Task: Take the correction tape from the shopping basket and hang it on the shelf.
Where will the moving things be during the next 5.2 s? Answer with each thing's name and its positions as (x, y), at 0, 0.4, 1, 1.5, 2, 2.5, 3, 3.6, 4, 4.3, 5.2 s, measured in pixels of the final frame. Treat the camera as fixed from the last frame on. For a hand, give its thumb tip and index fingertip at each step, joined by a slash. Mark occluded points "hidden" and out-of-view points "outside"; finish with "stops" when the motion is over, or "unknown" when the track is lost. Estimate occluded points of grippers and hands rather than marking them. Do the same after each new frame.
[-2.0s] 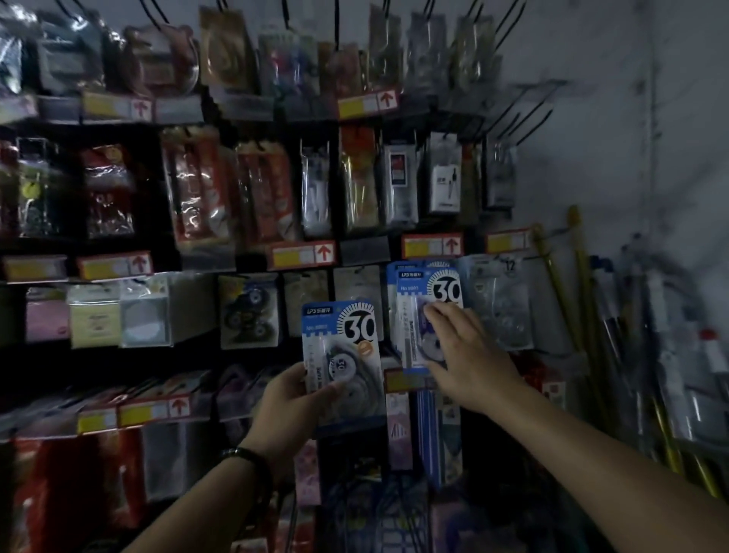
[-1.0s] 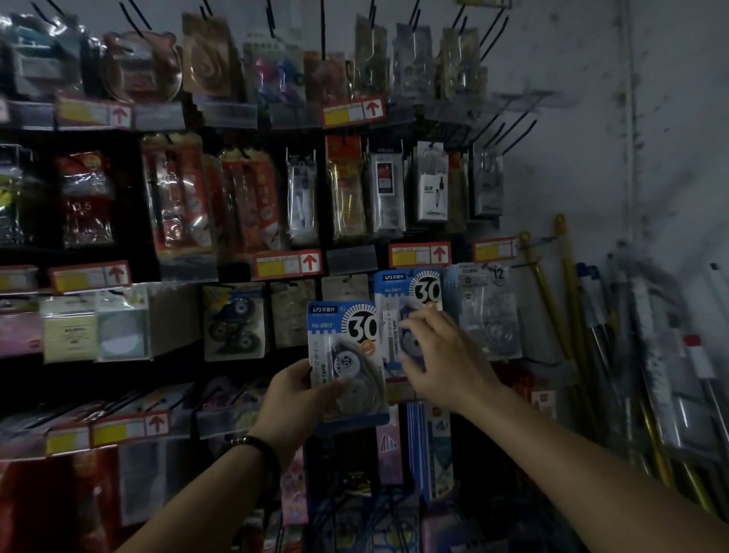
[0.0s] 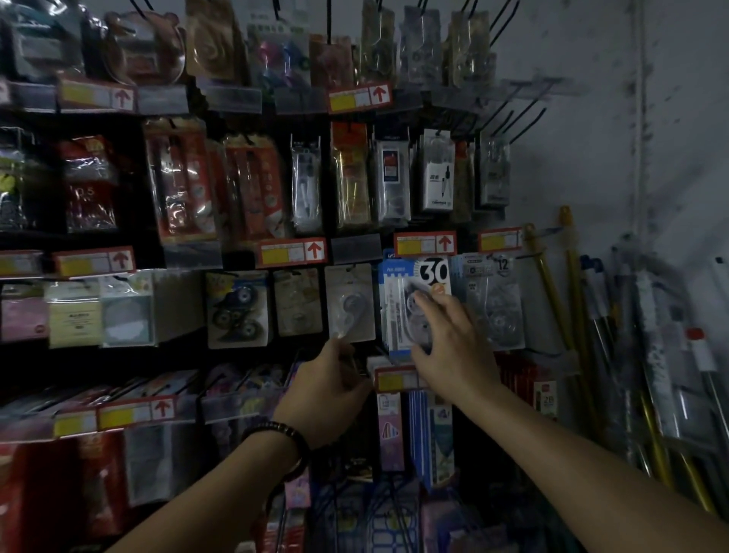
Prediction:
left hand: (369, 378)/(353, 349) (361, 399)/(355, 387) (330, 460)/(325, 450) outside outside outside outside outside outside outside outside
right hand: (412, 344)/(421, 291) (411, 338)/(422, 286) (409, 362)/(410, 335) outside outside outside outside outside outside outside outside

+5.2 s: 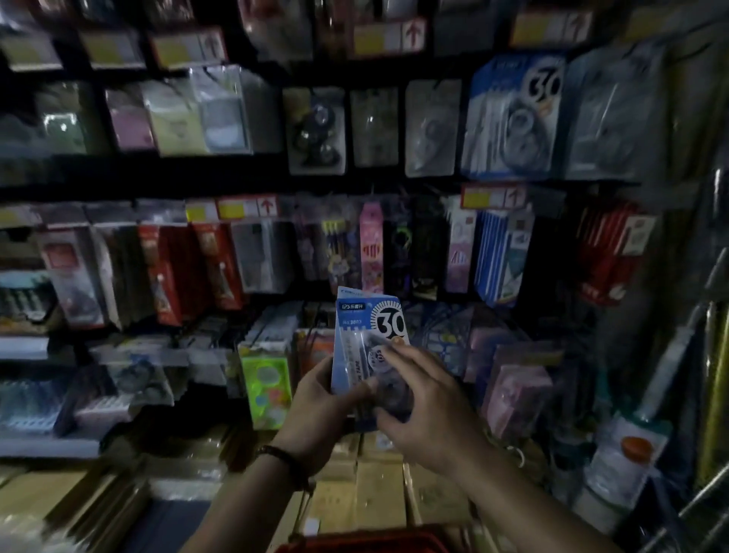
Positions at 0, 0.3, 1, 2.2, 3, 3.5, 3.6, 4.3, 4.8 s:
blue '30' correction tape pack: (374, 358) (411, 268) (527, 127) (519, 124) stops
light blue '12' correction tape pack: (355, 348) (375, 271) (429, 178) (458, 171) (617, 132) (614, 121) (612, 121) (603, 123) (596, 123)
left hand: (373, 383)/(367, 353) (389, 283)/(388, 268) (429, 190)/(428, 175) (463, 181)/(459, 169) (521, 202)/(519, 192) (513, 207)/(511, 194) (512, 204)/(511, 191) (477, 227)/(469, 219) (381, 426)/(373, 424)
right hand: (375, 404)/(385, 340) (412, 304)/(425, 246) (513, 170)/(540, 113) (477, 188)/(494, 139) (606, 164)/(645, 96) (605, 146)/(645, 79) (610, 140)/(649, 78) (598, 183)/(606, 133) (441, 389)/(439, 377)

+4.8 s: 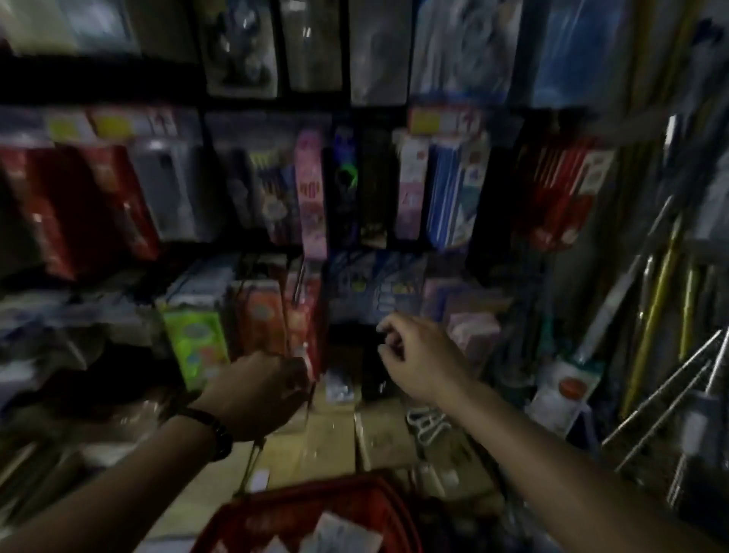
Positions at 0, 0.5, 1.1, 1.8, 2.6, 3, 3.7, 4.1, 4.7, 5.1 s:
yellow '96' correction tape pack: hidden hidden hidden outside (280, 533) (270, 499) (212, 271) (207, 116) (187, 1) outside
yellow '96' correction tape pack: hidden hidden hidden hidden (269, 520) (261, 482) (105, 279) outside (78, 39) (80, 43)
left hand: (311, 388)/(303, 386) outside outside outside (272, 534)/(286, 511) (259, 522)/(256, 476) (90, 292)/(94, 268) outside (46, 44)/(45, 40) (48, 47)/(47, 43)
right hand: (381, 345)/(379, 332) (329, 549)/(326, 541) outside outside outside/(291, 539) (302, 542)/(276, 453) (228, 336)/(217, 229) (226, 185)/(206, 80) (218, 89)/outside (211, 73)/outside

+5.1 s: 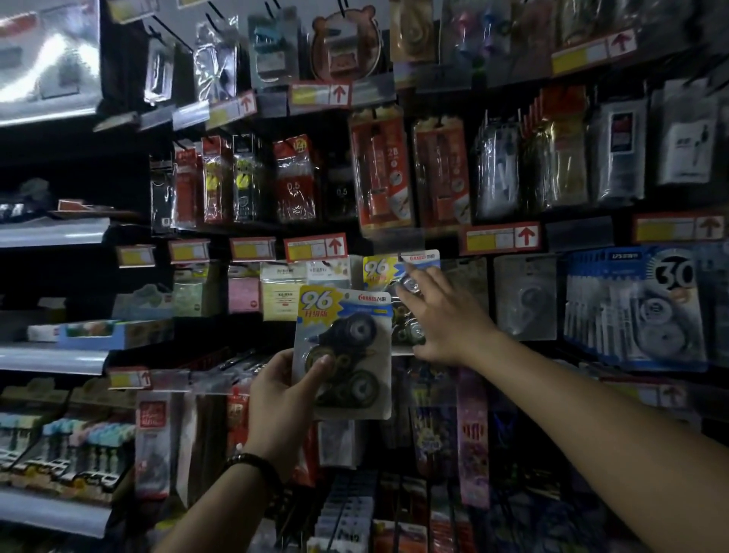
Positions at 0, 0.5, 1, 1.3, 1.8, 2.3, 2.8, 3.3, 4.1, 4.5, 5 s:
yellow '96' correction tape pack: (343, 352) (353, 348) (374, 344) (394, 309) (402, 300) (401, 294) hidden hidden hidden hidden hidden
left hand: (327, 360)/(322, 352) (338, 356)/(330, 347) (361, 353)/(350, 346) (362, 377)/(354, 363) (366, 397)/(359, 388) (363, 473)/(360, 463) outside outside outside outside outside
right hand: (412, 349)/(401, 281) (400, 329)/(404, 284) (384, 396)/(377, 315) (403, 364)/(394, 295) (405, 354)/(402, 285) (423, 361)/(410, 326) outside outside outside outside outside

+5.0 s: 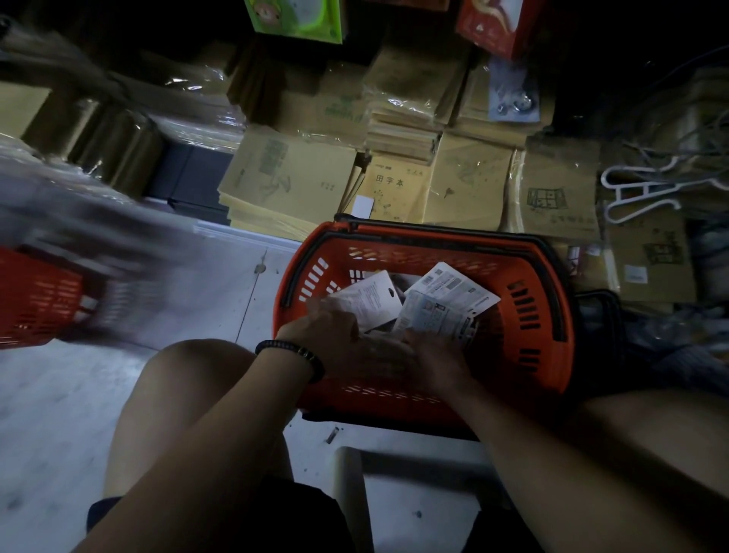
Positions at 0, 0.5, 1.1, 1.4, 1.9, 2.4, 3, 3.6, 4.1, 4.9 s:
beige correction tape pack: (385, 351) (408, 312) (465, 300) hidden hidden hidden hidden hidden hidden hidden
beige correction tape pack: (374, 360) (379, 328) (369, 276) outside hidden hidden hidden hidden hidden hidden
left hand: (370, 338)/(354, 324) (379, 370)/(386, 285) (427, 332)/(416, 295) unknown
right hand: (397, 356)/(396, 340) (430, 313)/(440, 321) (521, 205)/(476, 269) unknown

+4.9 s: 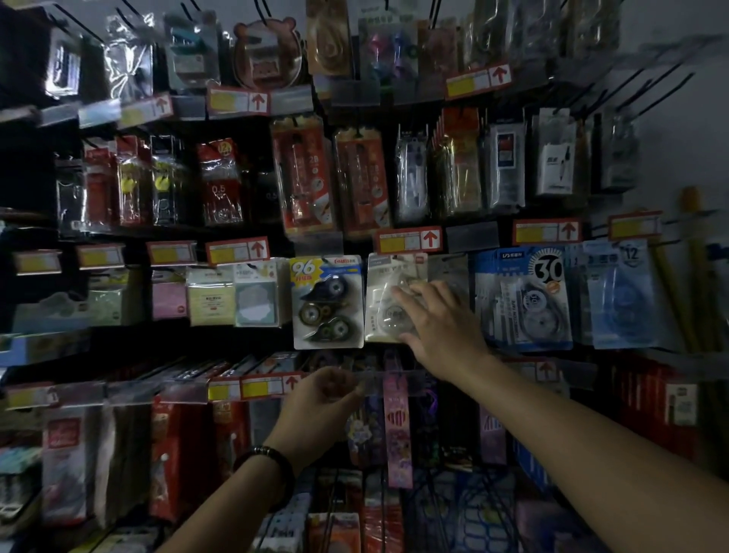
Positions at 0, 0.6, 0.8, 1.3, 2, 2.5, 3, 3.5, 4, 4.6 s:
left hand: (361, 386)/(358, 386) (341, 532)/(340, 537) outside outside outside outside outside outside outside outside
right hand: (402, 339)/(399, 287) (396, 389)/(395, 373) (388, 544)/(389, 526) outside outside outside outside outside outside outside

